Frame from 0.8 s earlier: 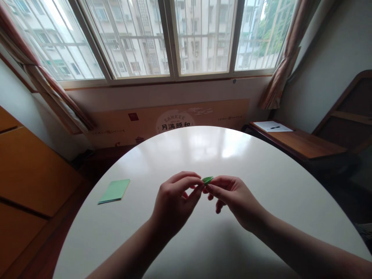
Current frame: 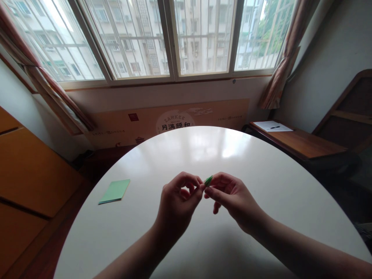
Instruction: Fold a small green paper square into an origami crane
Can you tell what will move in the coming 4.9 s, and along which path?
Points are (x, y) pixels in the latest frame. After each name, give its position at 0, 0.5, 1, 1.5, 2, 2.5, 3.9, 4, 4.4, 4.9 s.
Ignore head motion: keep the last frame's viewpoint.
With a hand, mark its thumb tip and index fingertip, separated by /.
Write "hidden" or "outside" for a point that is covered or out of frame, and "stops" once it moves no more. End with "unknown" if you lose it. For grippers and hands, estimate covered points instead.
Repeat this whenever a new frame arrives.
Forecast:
left hand: (204, 186)/(201, 189) (205, 185)/(200, 185) (209, 185)/(209, 182) (208, 182)/(203, 185) (205, 185)/(205, 183) (204, 186)/(205, 183) (207, 189)/(210, 192) stops
right hand: (204, 194)/(207, 189) (206, 191)/(205, 186) (206, 188)/(207, 176) (207, 191)/(208, 179) (207, 189)/(212, 187) (205, 189)/(211, 187) (207, 190)/(213, 185) (207, 189)/(213, 186) (209, 185)/(212, 185) (208, 185)/(210, 184)

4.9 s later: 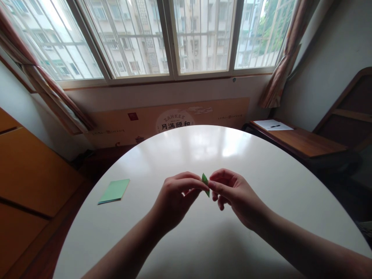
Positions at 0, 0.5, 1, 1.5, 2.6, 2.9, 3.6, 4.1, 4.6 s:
left hand: (205, 188)/(211, 194) (209, 186)/(207, 189) (207, 186)/(205, 191) (207, 185)/(208, 192) (206, 189)/(207, 192) (206, 185)/(204, 188) (210, 188)/(212, 187) (206, 184)/(204, 181) (206, 187)/(207, 184)
right hand: (208, 184)/(210, 183) (208, 189)/(212, 182) (207, 185)/(206, 180) (208, 185)/(206, 192) (205, 191)/(205, 194) (207, 184)/(202, 186) (205, 190)/(210, 188) (205, 189)/(211, 187) (204, 190)/(208, 185)

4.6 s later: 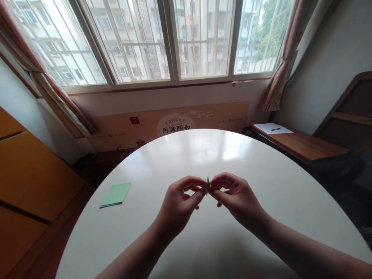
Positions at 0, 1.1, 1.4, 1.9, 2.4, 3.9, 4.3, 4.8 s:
left hand: (207, 191)/(208, 188) (207, 191)/(208, 197) (212, 193)/(207, 188) (210, 191)/(209, 192) (209, 190)/(207, 196) (208, 191)/(206, 196) (207, 192)/(207, 197) (206, 191)/(205, 194)
right hand: (205, 194)/(209, 189) (208, 193)/(214, 190) (211, 191)/(214, 192) (211, 184)/(207, 189) (206, 191)/(205, 197) (207, 190)/(203, 193) (207, 193)/(207, 197) (206, 193)/(206, 196)

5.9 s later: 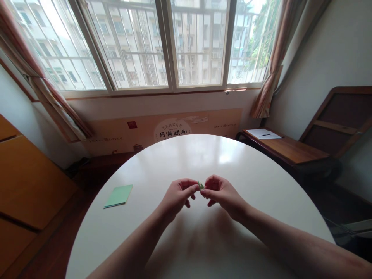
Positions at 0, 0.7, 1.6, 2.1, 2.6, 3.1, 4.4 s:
small green folded origami paper: (202, 187) (204, 197) (203, 198) (205, 193) stops
left hand: (202, 187)/(202, 188) (202, 193)/(201, 193) (197, 198)/(199, 199) (201, 189)/(200, 194) (201, 192)/(200, 195) stops
right hand: (200, 192)/(206, 189) (202, 198)/(204, 199) (202, 199)/(206, 203) (203, 196)/(208, 200) (201, 198)/(208, 201) (200, 196)/(206, 200) (203, 192)/(205, 196)

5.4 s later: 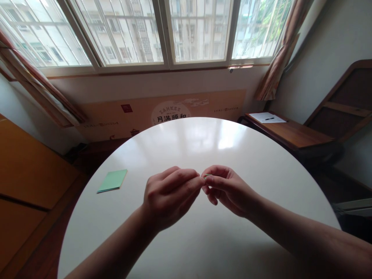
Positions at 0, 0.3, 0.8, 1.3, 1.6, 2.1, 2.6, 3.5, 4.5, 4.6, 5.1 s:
small green folded origami paper: (205, 177) (207, 175) (204, 173) (200, 168) (200, 169) (199, 178) (201, 176) (202, 176) (207, 174) (207, 174) (211, 172)
left hand: (199, 185)/(206, 184) (201, 184)/(206, 186) (204, 177)/(203, 176) (197, 167)/(196, 172) (199, 169)/(198, 172) (195, 169)/(194, 172) (196, 170)/(197, 168) (195, 178)/(199, 181) (198, 182)/(206, 182) (198, 182)/(205, 182) (199, 178)/(204, 180)
right hand: (204, 179)/(203, 182) (205, 175)/(206, 180) (204, 173)/(205, 177) (202, 172)/(202, 177) (201, 174)/(202, 179) (201, 174)/(193, 187) (201, 179)/(206, 182) (199, 183)/(202, 183) (204, 179)/(205, 181) (204, 179)/(207, 180) (207, 175)/(211, 180)

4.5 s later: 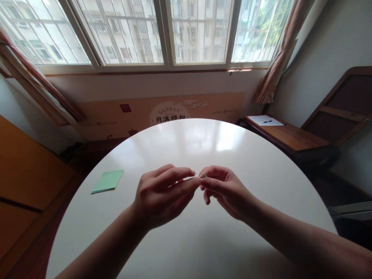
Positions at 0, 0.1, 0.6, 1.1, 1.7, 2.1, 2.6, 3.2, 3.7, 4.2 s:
left hand: (194, 184)/(203, 184) (194, 184)/(201, 185) (196, 180)/(200, 183) (196, 178)/(197, 177) (191, 180)/(197, 181) (193, 181)/(194, 178) (197, 180)/(196, 180) (198, 181)/(196, 181) (193, 175)/(193, 177) (192, 177)/(194, 179)
right hand: (200, 182)/(202, 183) (201, 181)/(203, 183) (204, 177)/(208, 182) (199, 176)/(200, 180) (195, 181)/(196, 185) (197, 172)/(196, 185) (198, 174)/(201, 181) (198, 175)/(199, 180) stops

